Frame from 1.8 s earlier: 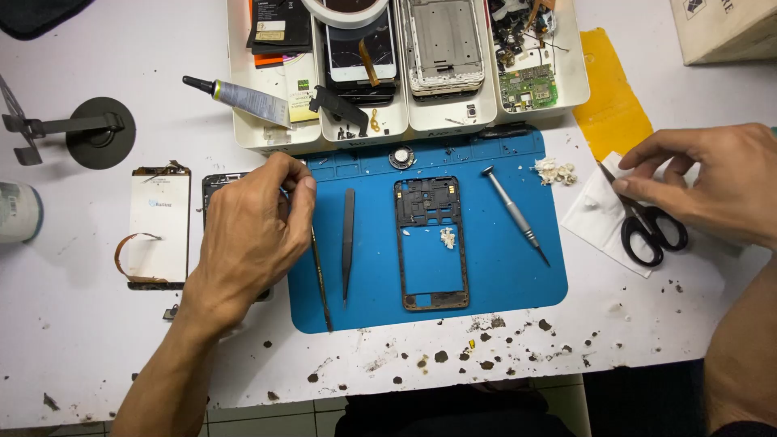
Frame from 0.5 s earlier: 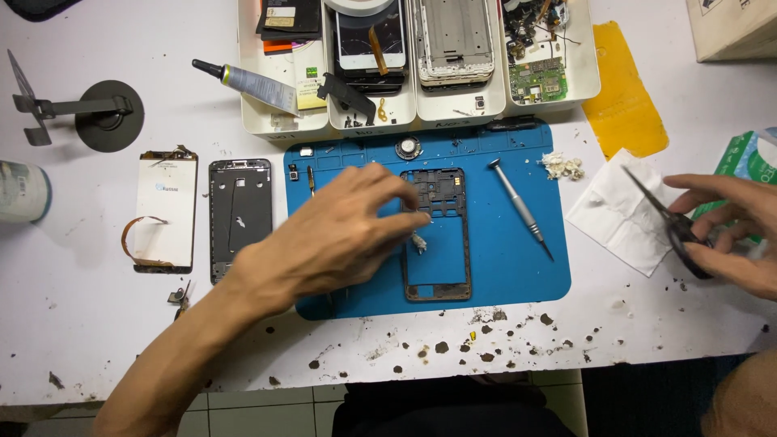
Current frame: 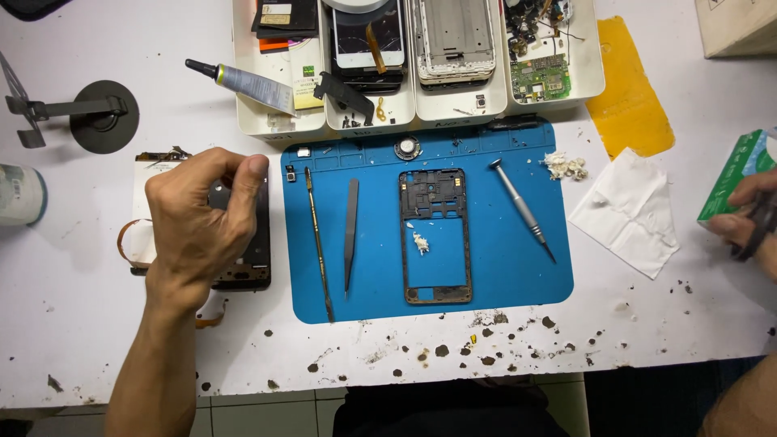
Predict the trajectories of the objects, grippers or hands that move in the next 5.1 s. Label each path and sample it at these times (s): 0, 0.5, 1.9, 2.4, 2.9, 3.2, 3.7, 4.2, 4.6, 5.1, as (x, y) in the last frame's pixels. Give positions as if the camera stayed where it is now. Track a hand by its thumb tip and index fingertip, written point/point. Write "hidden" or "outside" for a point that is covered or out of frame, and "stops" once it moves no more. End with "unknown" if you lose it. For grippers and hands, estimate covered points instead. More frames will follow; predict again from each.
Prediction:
black-handled scissors: (762, 225) (725, 198) outside (721, 179) (553, 112) (517, 122) (564, 89) (560, 107) (552, 123) (681, 63)
white tissue sheet: (625, 212) (625, 212) (655, 218) (494, 192) (435, 130) (438, 156) (442, 144) (444, 154) (448, 165) (460, 134)
left hand: (258, 157)/(249, 188) (267, 159)/(259, 186) (293, 163)/(292, 167) (485, 242)/(500, 137) (433, 149)/(433, 145) (430, 168)/(447, 143) (417, 166)/(442, 147) (433, 154)/(450, 149) (432, 165)/(445, 156) (382, 128)/(389, 122)
right hand: (715, 215)/(736, 201) (667, 208)/(723, 177) (711, 208)/(716, 195) unknown

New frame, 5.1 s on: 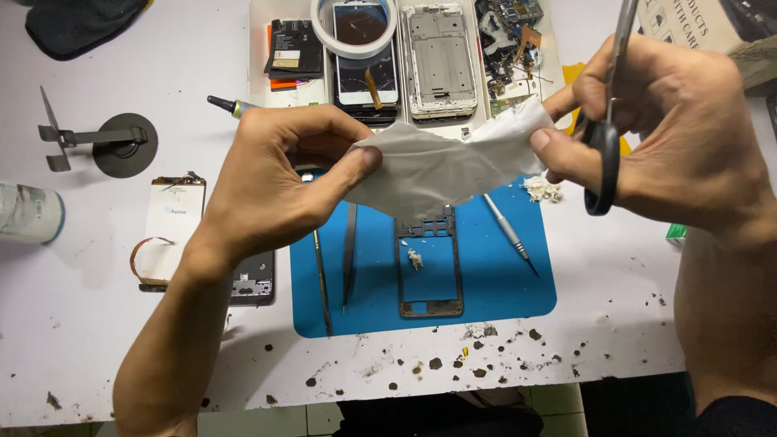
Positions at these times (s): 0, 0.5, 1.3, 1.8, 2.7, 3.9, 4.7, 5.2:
black-handled scissors: (607, 109) (583, 164) (632, 210) (575, 229) (564, 230) (546, 233) (534, 236) (530, 241)
white tissue sheet: (443, 164) (501, 204) (480, 223) (476, 220) (476, 223) (483, 227) (487, 235) (486, 247)
left hand: (376, 158)/(382, 154) (479, 254)/(474, 167) (464, 246)/(489, 174) (474, 241)/(492, 168) (477, 245)/(496, 175) (482, 250)/(502, 184) (484, 255)/(507, 188) (488, 257)/(510, 192)
right hand: (532, 142)/(595, 126) (515, 209)/(579, 185) (625, 287)/(582, 219) (577, 304)/(550, 242) (569, 309)/(531, 240) (556, 311)/(532, 246) (543, 313)/(565, 234) (541, 318)/(550, 241)

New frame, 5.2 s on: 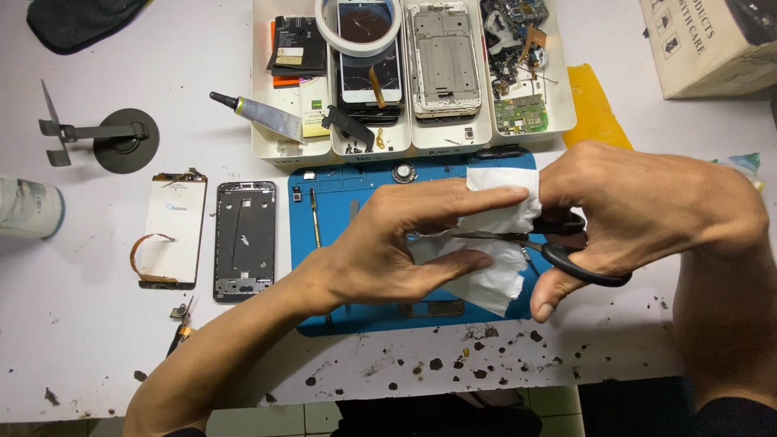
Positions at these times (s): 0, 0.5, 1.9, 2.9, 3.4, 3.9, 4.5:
black-handled scissors: (534, 243) (527, 240) (605, 272) (600, 278) (595, 284) stops
white tissue sheet: (492, 249) (488, 276) (463, 237) (476, 245) (596, 183) (629, 187) (630, 182)
small white tissue piece: hidden (503, 197) (456, 135) (471, 153) (378, 141) (368, 187) (440, 178)
left hand: (493, 259)/(517, 194) (493, 261)/(517, 186) (470, 211)/(464, 119) (483, 219)/(485, 137) (384, 177)/(389, 124) (378, 202)/(361, 155) (442, 174)/(440, 168)
right hand: (544, 321)/(554, 243) (533, 314)/(568, 239) (585, 310)/(627, 283) (507, 316)/(517, 232) (626, 191)/(640, 173) (610, 237)/(622, 199) (430, 187)/(450, 154)

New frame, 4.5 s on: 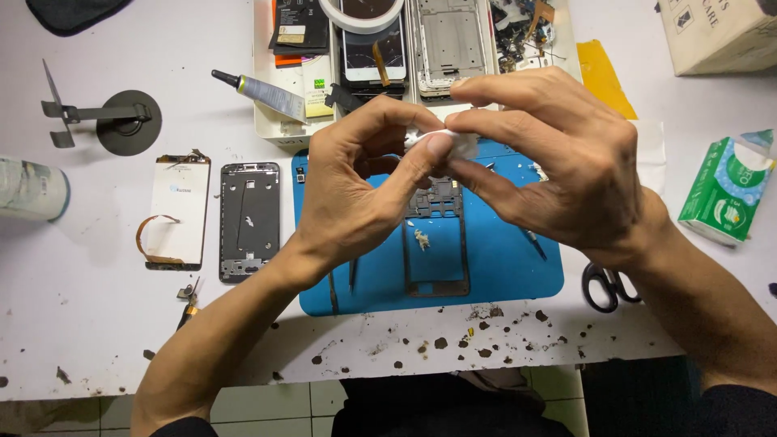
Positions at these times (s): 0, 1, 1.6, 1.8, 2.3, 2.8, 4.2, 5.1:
small white tissue piece: (444, 146) (446, 140) (453, 149) (454, 142) (448, 139) (454, 142) (364, 140) (404, 121)
black tweezers: (353, 269) (353, 269) (353, 269) (353, 269) (353, 269) (353, 269) (353, 269) (585, 83)
left hand: (446, 140)/(444, 135) (444, 140)/(439, 117) (447, 146)/(438, 130) (443, 142)/(438, 123) (447, 140)/(438, 131) (447, 146)/(433, 122) (361, 149)/(367, 122) (403, 140)/(409, 113)
right hand: (434, 156)/(454, 120) (453, 167)/(443, 141) (463, 148)/(449, 136) (462, 158)/(443, 113) (453, 151)/(450, 138) (449, 159)/(452, 113) (344, 225)/(345, 202) (573, 80)/(563, 15)

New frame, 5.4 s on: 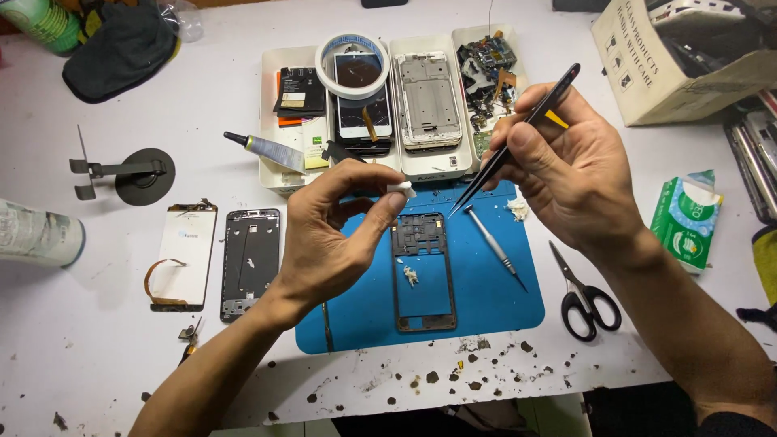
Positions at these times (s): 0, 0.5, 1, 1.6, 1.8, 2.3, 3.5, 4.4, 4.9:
small white tissue piece: (402, 189) (411, 195) (414, 200) (412, 196) (412, 196) (414, 197) (420, 194) (433, 186) (438, 166)
black tweezers: (516, 138) (511, 132) (520, 132) (507, 124) (509, 123) (500, 141) (504, 146) (528, 135) (541, 117)
left hand: (403, 199)/(402, 179) (410, 204)/(407, 186) (412, 207)/(412, 191) (411, 204)/(412, 190) (411, 203)/(412, 190) (413, 206)/(413, 190) (418, 208)/(418, 196) (335, 227)/(324, 190) unknown
right hand: (515, 136)/(516, 111) (516, 135)/(527, 112) (520, 128)/(533, 111) (521, 121)/(522, 105) (521, 123)/(522, 105) (509, 140)/(521, 118) (498, 157)/(521, 131) (499, 146)/(537, 124) (503, 126)/(536, 100)

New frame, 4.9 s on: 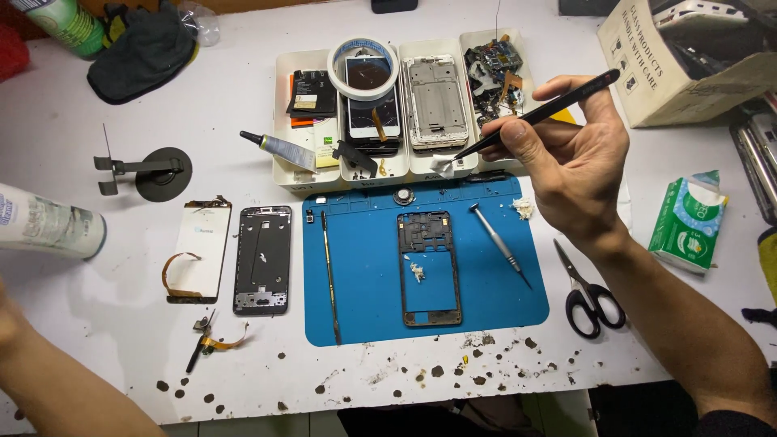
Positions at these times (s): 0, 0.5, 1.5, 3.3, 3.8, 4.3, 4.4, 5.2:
small white tissue piece: (442, 164) (438, 158) (440, 85) (456, 194) (417, 221) (423, 231) (429, 230) (460, 225)
black tweezers: (537, 114) (552, 107) (654, 115) (535, 160) (479, 201) (486, 193) (496, 191) (533, 182)
white spray bottle with orange trigger head: (75, 223) (69, 226) (326, 222) hidden hidden (109, 230) stops
right hand: (504, 125)/(535, 101) (519, 123)/(516, 102) (571, 97)/(583, 84) (519, 167)/(514, 159) (456, 212)/(455, 198) (467, 204)/(463, 196) (477, 204)/(472, 194) (509, 191)/(507, 186)

